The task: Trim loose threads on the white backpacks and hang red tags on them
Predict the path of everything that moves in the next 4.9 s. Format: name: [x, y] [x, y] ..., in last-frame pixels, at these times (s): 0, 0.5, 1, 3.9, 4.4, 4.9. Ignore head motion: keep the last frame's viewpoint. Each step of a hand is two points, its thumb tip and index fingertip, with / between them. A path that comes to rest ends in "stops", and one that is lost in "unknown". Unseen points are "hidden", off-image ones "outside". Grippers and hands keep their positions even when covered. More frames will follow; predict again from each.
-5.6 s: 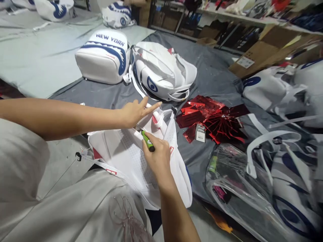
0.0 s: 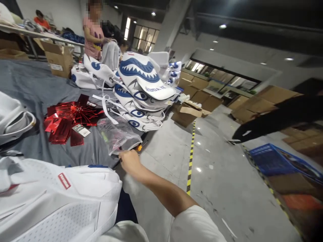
white shark-print backpack: [58, 200] [58, 200] [58, 200] hidden [154, 72] [154, 72]
green lighter: hidden [75, 197] [60, 196] hidden hidden [97, 139]
right hand: [121, 158]/[119, 158] [51, 195]/[49, 189] [25, 210]/[24, 216] unknown

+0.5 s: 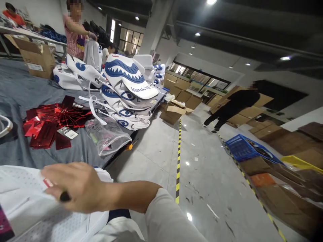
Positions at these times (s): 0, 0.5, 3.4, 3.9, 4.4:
white shark-print backpack: [50, 205] [50, 205] hidden [140, 74] [140, 74]
green lighter: [65, 196] [48, 196] hidden hidden [87, 141]
right hand: [39, 194]/[36, 190] [9, 212]/[8, 219] unknown

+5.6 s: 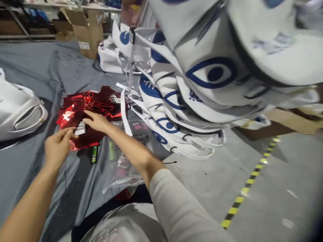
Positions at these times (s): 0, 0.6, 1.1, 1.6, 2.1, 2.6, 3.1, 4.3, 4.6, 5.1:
red hang tag: [85, 140] [177, 216] [169, 173] [160, 176] [171, 182] [179, 174] [179, 166] [173, 172] [172, 172] [172, 176]
left hand: [75, 130]/[79, 129] [180, 169]/[181, 174] [175, 155]/[178, 157] [169, 155]/[173, 157] [179, 175]/[177, 155] [172, 159]/[170, 159] [180, 158]/[172, 155] [172, 159]/[171, 161] [174, 160]/[171, 159] [175, 161]/[173, 159]
right hand: [84, 120]/[84, 112] [176, 154]/[175, 147] [181, 155]/[176, 152] [180, 154]/[175, 150] [190, 152]/[185, 149] [192, 149]/[187, 148] [188, 149]/[179, 152] [177, 158]/[176, 162] stops

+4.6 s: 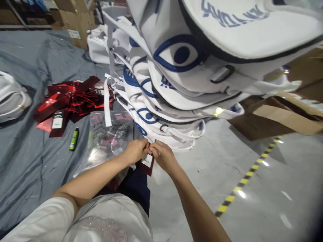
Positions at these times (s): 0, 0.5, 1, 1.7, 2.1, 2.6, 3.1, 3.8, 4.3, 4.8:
red hang tag: hidden hidden hidden hidden hidden hidden hidden hidden [83, 119] [72, 140]
left hand: [152, 151]/[149, 151] [152, 152]/[152, 150] [153, 150]/[152, 149] [151, 152]/[151, 152] [150, 151]/[149, 151] [151, 149]/[149, 149] [147, 147]/[146, 147] [86, 105]/[87, 107] [80, 115]/[82, 117] [68, 123]/[74, 123]
right hand: [154, 148]/[153, 154] [153, 149]/[152, 152] [154, 148]/[156, 146] [151, 146]/[155, 145] [150, 146]/[153, 145] [148, 144]/[153, 144] [148, 143]/[153, 143] [153, 141]/[156, 138] [82, 112]/[80, 111] [102, 116]/[102, 110]

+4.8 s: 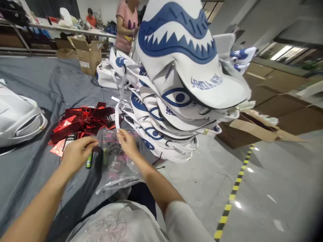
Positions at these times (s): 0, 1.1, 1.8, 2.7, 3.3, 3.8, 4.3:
red hang tag: [98, 158] [167, 168] [161, 160] [161, 161] [158, 164] stops
left hand: [97, 143]/[98, 143] [171, 157]/[171, 148] [165, 146]/[164, 148] [167, 152]/[169, 153] [168, 153]/[165, 152] [166, 152]/[165, 151] [168, 153]/[166, 152]
right hand: [118, 135]/[116, 130] [186, 147]/[184, 149] [177, 147]/[171, 144] [173, 151]/[170, 153] [170, 152]/[169, 157] [169, 150]/[169, 148] [169, 149]/[171, 145]

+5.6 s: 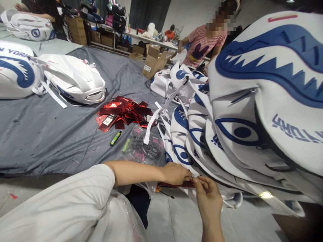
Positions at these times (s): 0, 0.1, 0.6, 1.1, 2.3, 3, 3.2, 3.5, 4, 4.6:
red hang tag: [174, 184] [174, 184] [173, 182] [176, 180] [175, 169] [167, 174] [169, 173] [171, 172] stops
red hang tag: hidden hidden hidden hidden hidden [117, 126] [118, 125] [120, 129] [149, 139] hidden
left hand: [189, 180]/[186, 179] [190, 178]/[187, 177] [187, 177]/[185, 177] [188, 177]/[187, 174] [121, 125]/[120, 126] [109, 118]/[111, 117] [107, 131]/[112, 128] [117, 129]/[119, 131] [181, 143]/[191, 145] [209, 147]/[209, 148]
right hand: [193, 177]/[197, 177] [193, 177]/[197, 177] [192, 176]/[196, 177] [190, 173]/[194, 175] [129, 117]/[131, 111] [177, 167]/[176, 163] [179, 168]/[179, 164] [201, 167]/[200, 161] [236, 169]/[244, 155] [230, 164]/[242, 153]

